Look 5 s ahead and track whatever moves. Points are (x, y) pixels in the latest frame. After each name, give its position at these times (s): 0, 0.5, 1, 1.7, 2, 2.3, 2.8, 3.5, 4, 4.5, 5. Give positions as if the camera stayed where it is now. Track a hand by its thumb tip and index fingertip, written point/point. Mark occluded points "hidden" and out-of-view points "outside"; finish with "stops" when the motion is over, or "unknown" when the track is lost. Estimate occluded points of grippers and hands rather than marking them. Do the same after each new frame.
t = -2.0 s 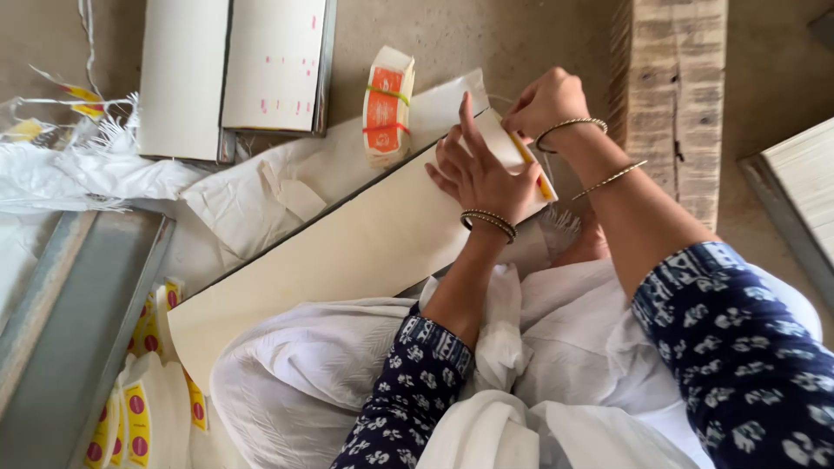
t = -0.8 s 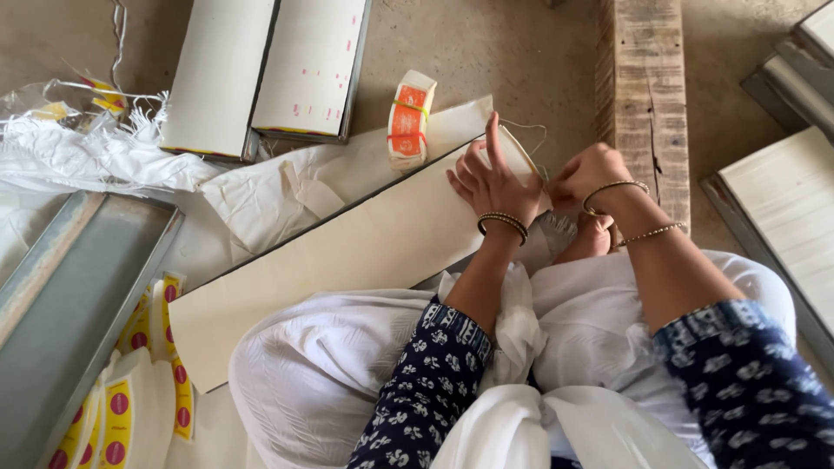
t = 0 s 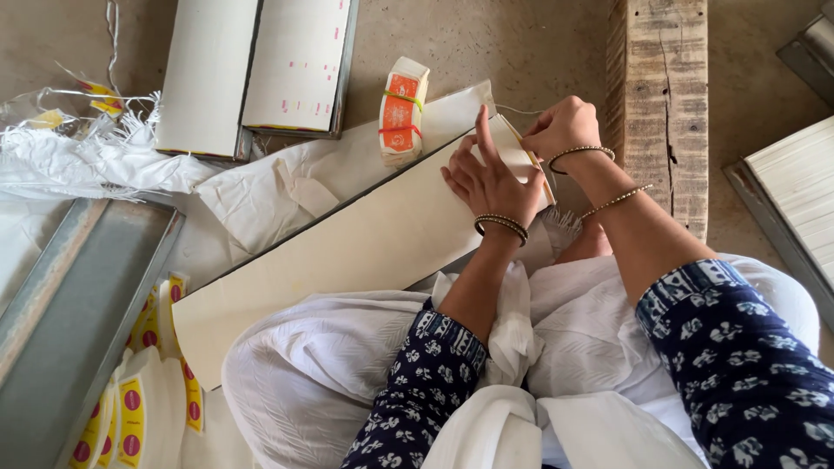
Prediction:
banded bundle of orange paper cup blanks: (403, 111) (403, 111) (403, 111) (403, 111) (419, 99) (464, 53) (571, 107) (624, 95) (585, 144) (717, 403) outside
yellow paper blank with pink circles: (533, 159) (535, 160) (547, 156) (549, 152) hidden hidden hidden hidden hidden hidden hidden
left hand: (538, 159)/(480, 111) (545, 164)/(482, 114) (531, 166)/(489, 105) (539, 163)/(490, 103) (449, 117)/(406, 80) (458, 77)/(425, 30) (533, 126)/(551, 82) (583, 156)/(598, 104) (516, 133)/(538, 122) (640, 368)/(590, 306) outside
right hand: (526, 142)/(530, 138) (539, 160)/(548, 166) (563, 182)/(568, 180) (567, 180)/(572, 176) (582, 169)/(584, 162) (674, 43)/(672, 44) outside outside (617, 101)/(558, 91) (617, 385)/(674, 280) outside/(653, 425)

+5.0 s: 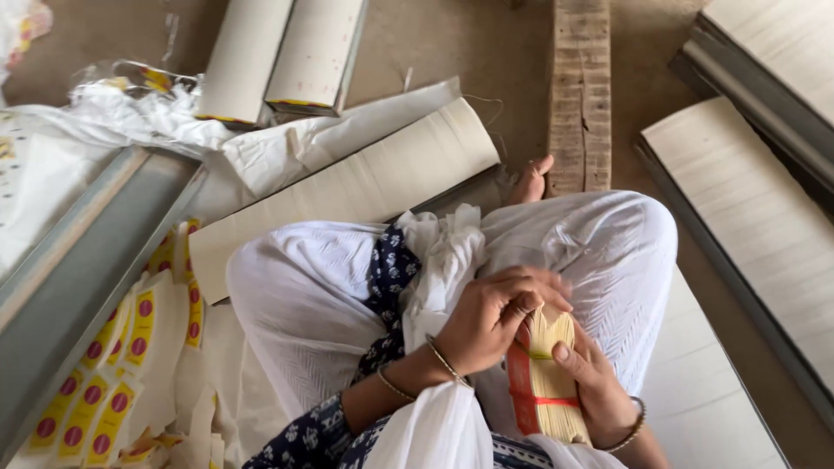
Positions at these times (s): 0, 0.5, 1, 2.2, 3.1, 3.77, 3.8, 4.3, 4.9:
banded bundle of orange paper cup blanks: (547, 375) (525, 399) (534, 364) (494, 360) (482, 373) (586, 261) (590, 261) (581, 285) (579, 289)
left hand: (550, 296)/(563, 296) (498, 344)/(505, 335) (499, 297)/(502, 281) (456, 338)/(470, 333) (453, 335)/(458, 313) (572, 322)/(543, 242) (577, 322)/(548, 242) (570, 322)/(562, 251) (546, 298)/(533, 235)
right hand: (557, 339)/(539, 301) (498, 387)/(495, 332) (522, 342)/(499, 267) (502, 317)/(498, 283) (479, 343)/(480, 306) (590, 254)/(643, 235) (596, 251)/(649, 234) (587, 319)/(603, 249) (584, 325)/(605, 263)

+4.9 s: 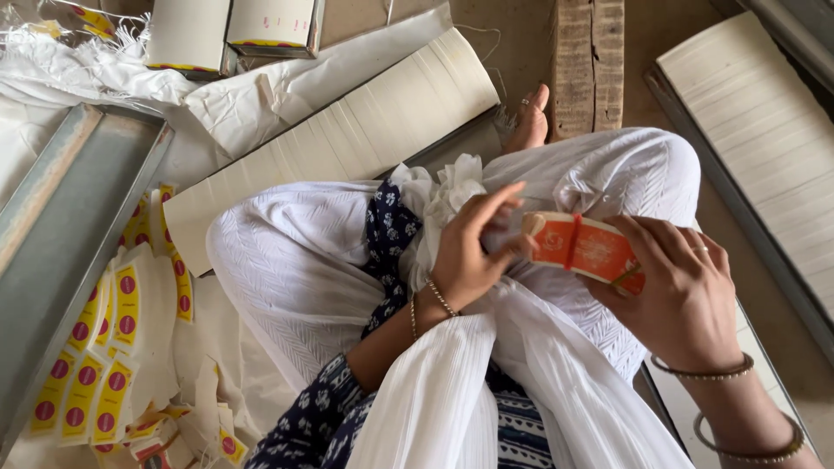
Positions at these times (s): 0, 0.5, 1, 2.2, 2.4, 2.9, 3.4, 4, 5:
banded bundle of orange paper cup blanks: (586, 250) (590, 260) (584, 271) (387, 115) (407, 113) (454, 35) (492, 124) (455, 38) (455, 38)
metal tray filled with paper blanks: (336, 141) (336, 141) (336, 141) (336, 141) (336, 141) (336, 141) (336, 141) (347, 162) (324, 135)
left hand: (546, 258)/(531, 187) (554, 264)/(573, 204) (533, 237)/(558, 213) (355, 101)/(383, 93) (407, 90)/(392, 70) (466, 14)/outside (491, 103)/(515, 72) (195, 185)/(174, 196) (137, 224)/(128, 231)
right hand: (588, 285)/(613, 217) (566, 287)/(584, 217) (575, 288)/(586, 221) (398, 198)/(402, 182) (418, 235)/(425, 220) (572, 24)/(568, 24) outside (470, 97)/(481, 101) (484, 92)/(496, 75)

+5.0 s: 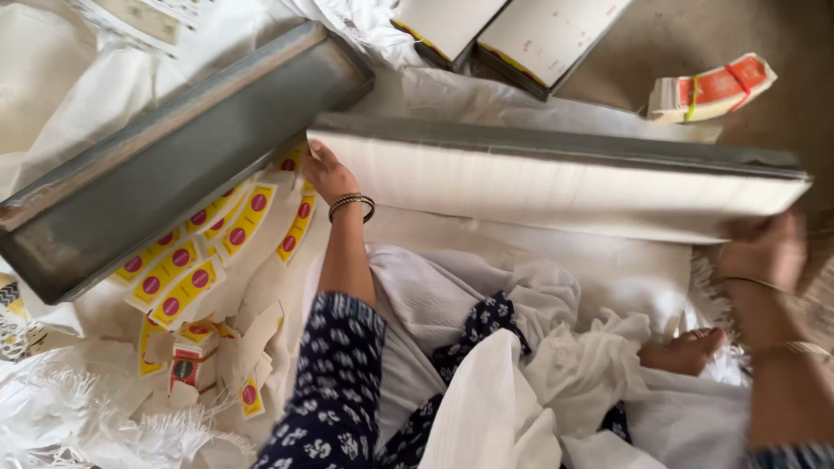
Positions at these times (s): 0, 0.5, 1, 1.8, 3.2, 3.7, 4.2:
metal tray filled with paper blanks: (554, 180) (542, 187) (532, 193) (521, 190) stops
left hand: (311, 140)/(297, 137) (322, 164)/(294, 153) (344, 153)/(316, 147) (367, 154)/(334, 128) (376, 212)/(365, 196) (285, 238)/(262, 220) (259, 235)/(257, 229)
right hand: (733, 219)/(761, 210) (736, 247)/(764, 222) (733, 248)/(756, 230) (732, 262)/(733, 258) unknown

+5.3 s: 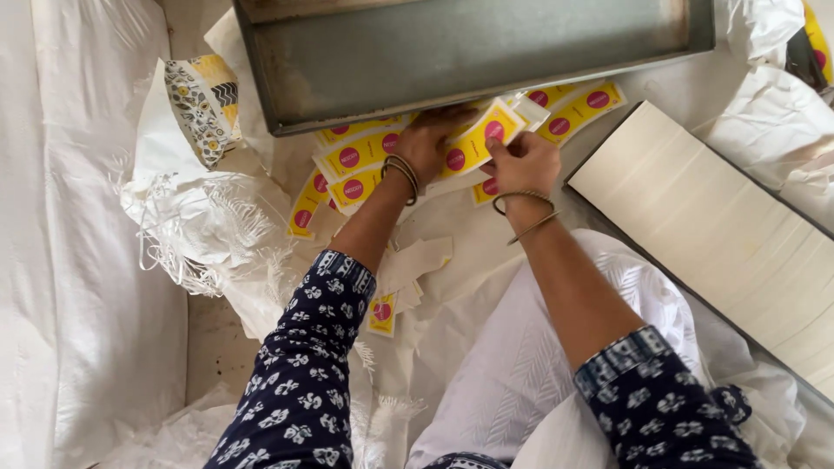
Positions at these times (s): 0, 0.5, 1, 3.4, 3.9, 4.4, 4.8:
yellow paper blank with pink circles: (474, 145) (816, 273) outside hidden hidden hidden outside
left hand: (441, 137)/(473, 112) (442, 150)/(460, 140) outside (719, 184)/(759, 187) (707, 173)/(730, 169) (723, 187)/(733, 179) outside
right hand: (489, 138)/(498, 150) outside outside unknown

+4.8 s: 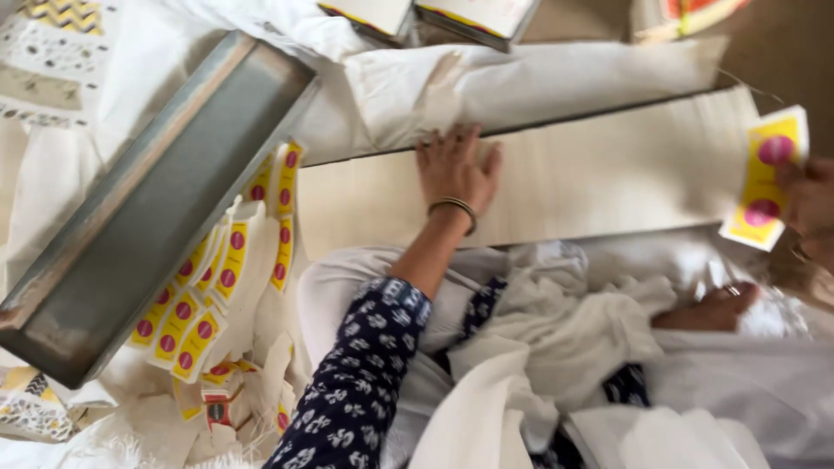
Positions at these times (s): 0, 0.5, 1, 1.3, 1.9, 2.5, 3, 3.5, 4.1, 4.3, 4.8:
yellow paper blank with pink circles: (768, 180) (723, 182) (725, 175) (698, 158) (685, 144) (667, 163) (669, 164) (664, 167) (668, 168) stops
left hand: (496, 150)/(474, 126) (564, 146)/(530, 113) (636, 146)/(598, 95) (676, 149)/(646, 76) (664, 155)/(655, 83) (668, 159)/(669, 69) (682, 160)/(673, 71) (689, 155)/(670, 72) (689, 163)/(672, 69) (678, 165)/(649, 66) (696, 156)/(670, 60)
right hand: (700, 144)/(703, 143) (733, 171)/(751, 168) (745, 166)/(763, 166) (714, 147)/(740, 130) (702, 129)/(712, 120) (679, 143)/(681, 133) (662, 129)/(664, 127) (666, 132)/(670, 130) stops

